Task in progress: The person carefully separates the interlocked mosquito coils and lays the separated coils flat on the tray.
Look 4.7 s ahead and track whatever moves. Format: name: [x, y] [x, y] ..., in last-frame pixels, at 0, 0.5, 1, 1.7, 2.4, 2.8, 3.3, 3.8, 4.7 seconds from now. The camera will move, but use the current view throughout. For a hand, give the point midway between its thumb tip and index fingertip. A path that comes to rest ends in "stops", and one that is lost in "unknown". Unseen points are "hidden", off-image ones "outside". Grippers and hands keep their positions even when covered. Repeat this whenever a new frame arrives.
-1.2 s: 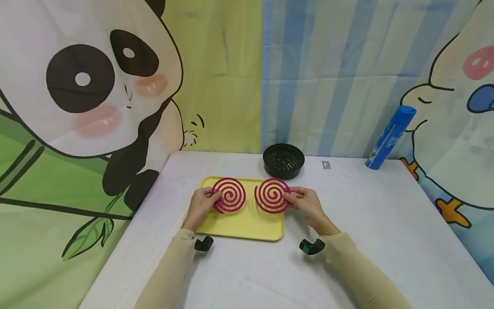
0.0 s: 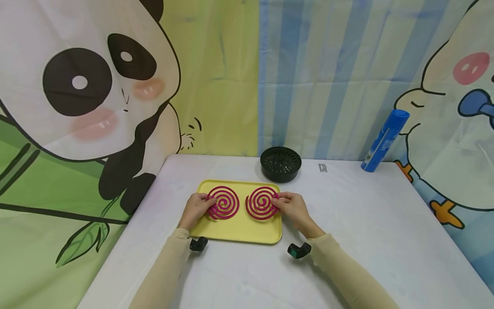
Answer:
magenta spiral mosquito coil: [262, 203] [262, 204] [260, 204] [256, 205] [254, 205] stops
left hand: [213, 201] [211, 198] [205, 198] [227, 204] [224, 204] [240, 205] [242, 205] [241, 207] [242, 215]
right hand: [271, 198] [270, 198] [267, 198] [267, 199] [265, 200] [265, 200] [266, 203] [265, 206] [264, 208]

